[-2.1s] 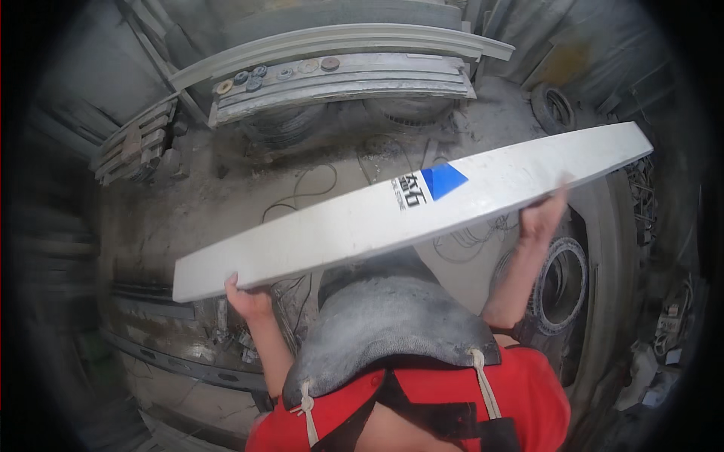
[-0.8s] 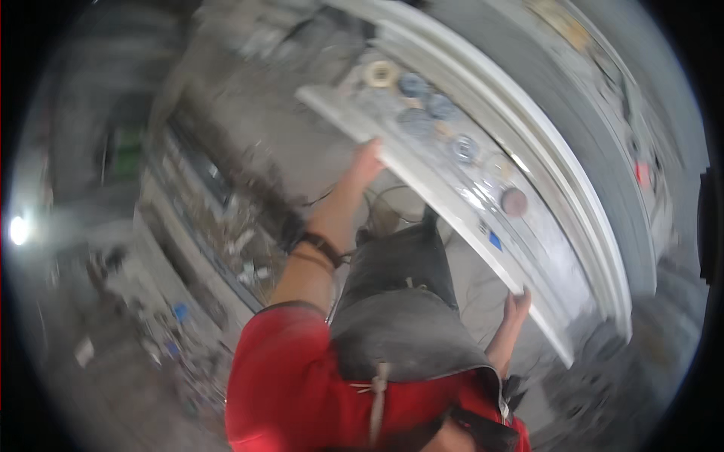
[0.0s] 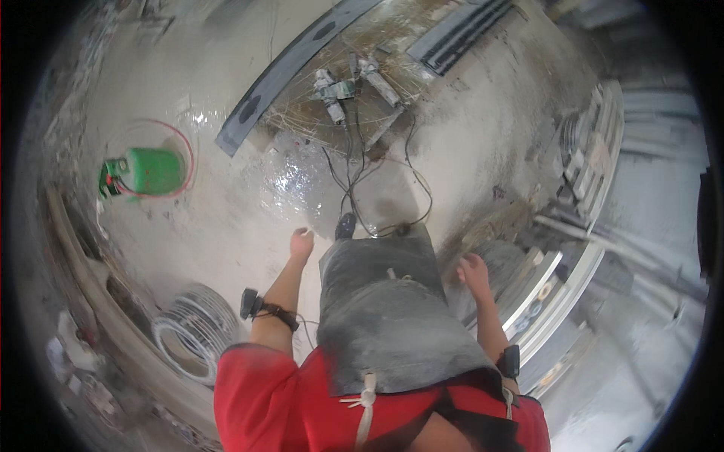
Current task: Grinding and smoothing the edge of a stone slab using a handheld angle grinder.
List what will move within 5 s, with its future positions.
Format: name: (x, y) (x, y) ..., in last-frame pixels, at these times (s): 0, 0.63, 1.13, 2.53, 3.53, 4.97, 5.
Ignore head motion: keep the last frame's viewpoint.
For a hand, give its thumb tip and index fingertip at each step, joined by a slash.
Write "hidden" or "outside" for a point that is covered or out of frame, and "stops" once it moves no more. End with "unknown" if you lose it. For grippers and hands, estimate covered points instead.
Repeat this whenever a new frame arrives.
angle grinder: (379, 82) (382, 73) (404, 77) (407, 134) (443, 230) (483, 345) (486, 347)
thin yellowish water hose: (421, 183) (421, 183) (421, 183) (421, 183) (429, 312) (585, 323) (582, 318)
left hand: (310, 232)/(305, 228) (427, 340)/(425, 346) (403, 291)/(400, 293) (363, 183)/(367, 182) (416, 274)/(413, 278) (517, 291)/(505, 305) (515, 286)/(498, 303)
right hand: (460, 261)/(465, 255) (399, 86)/(406, 73) (404, 73)/(409, 62) (452, 134)/(448, 117) (446, 195)/(420, 185) (503, 359)/(493, 352) (506, 362)/(496, 353)

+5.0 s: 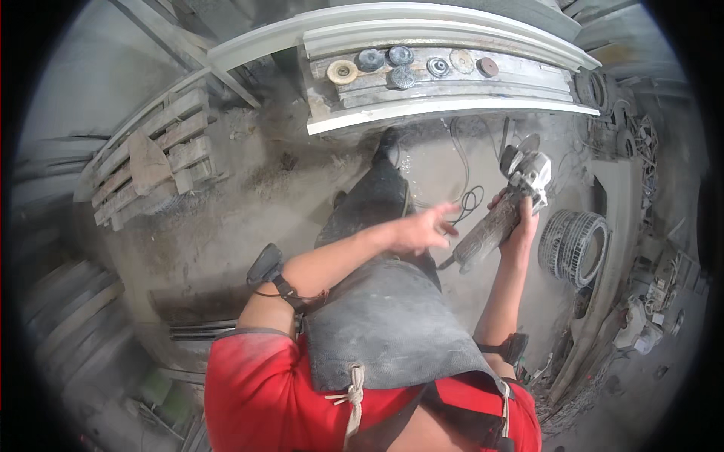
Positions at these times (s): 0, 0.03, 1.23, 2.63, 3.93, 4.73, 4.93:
angle grinder: (509, 203) (510, 200) (362, 171) (390, 146) (323, 157) (332, 156) (355, 152)
thin yellowish water hose: (452, 201) (445, 205) (352, 160) hidden hidden hidden hidden
left hand: (443, 229)/(454, 202) (448, 251)/(463, 225) (324, 177)/(327, 155) (402, 156)/(369, 127) (338, 166)/(312, 142) (345, 169)/(313, 140) (366, 166)/(332, 135)
right hand: (522, 194)/(510, 184) (524, 190)/(510, 180) (344, 183)/(376, 159) (379, 159)/(403, 139) (320, 171)/(340, 146) (325, 173)/(347, 147) (346, 166)/(369, 144)

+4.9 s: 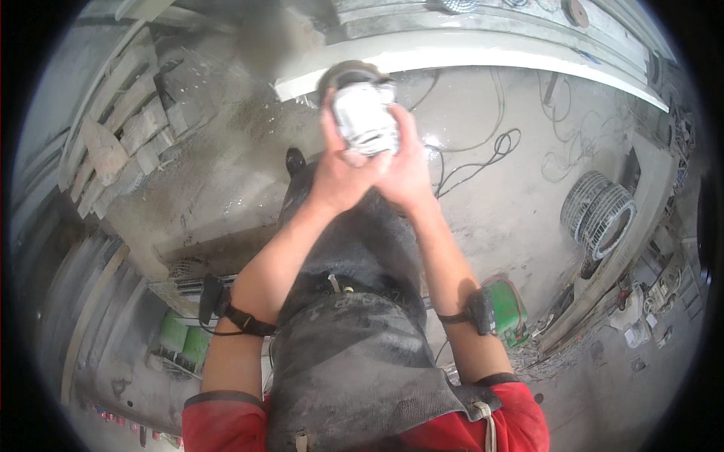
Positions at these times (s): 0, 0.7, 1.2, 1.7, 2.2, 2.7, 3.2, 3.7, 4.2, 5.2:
angle grinder: (366, 124) (322, 135) (337, 130) (558, 129) (348, 132) (560, 115) (416, 112) (336, 135) (535, 113) (322, 138)
left hand: (385, 152)/(326, 93) (342, 159)/(289, 107) (361, 156)/(306, 105) (576, 144)/(548, 82) (351, 138)/(317, 111) (579, 123)/(518, 86) (440, 122)/(379, 91) (350, 143)/(308, 114) (556, 126)/(490, 83) (338, 151)/(299, 120)
right hand: (352, 151)/(391, 106) (310, 165)/(348, 109) (329, 163)/(364, 111) (554, 125)/(568, 119) (344, 161)/(364, 88) (560, 126)/(567, 97) (415, 145)/(437, 88) (339, 170)/(358, 100) (530, 133)/(544, 96) (326, 173)/(344, 98)

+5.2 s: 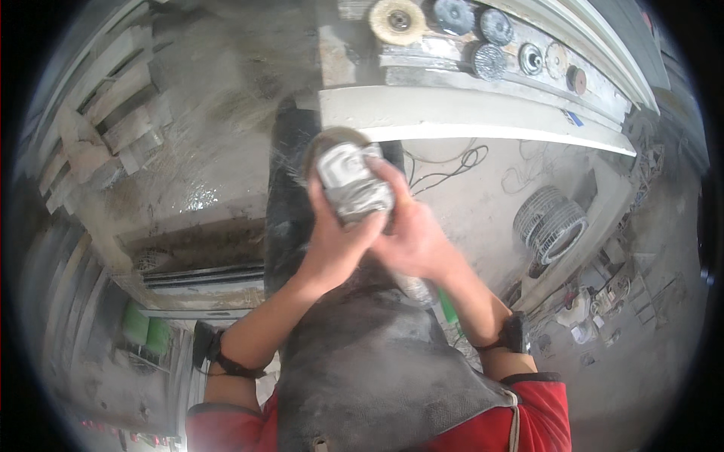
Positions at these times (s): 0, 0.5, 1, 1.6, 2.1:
angle grinder: (358, 192) (521, 173) (545, 173) (354, 192) (384, 182)
left hand: (378, 211)/(326, 163) (536, 190)/(495, 140) (555, 189)/(515, 142) (366, 212)/(339, 167) (402, 196)/(355, 149)
right hand: (363, 226)/(378, 157) (515, 194)/(532, 158) (544, 181)/(554, 156) (363, 232)/(376, 162) (387, 212)/(401, 150)

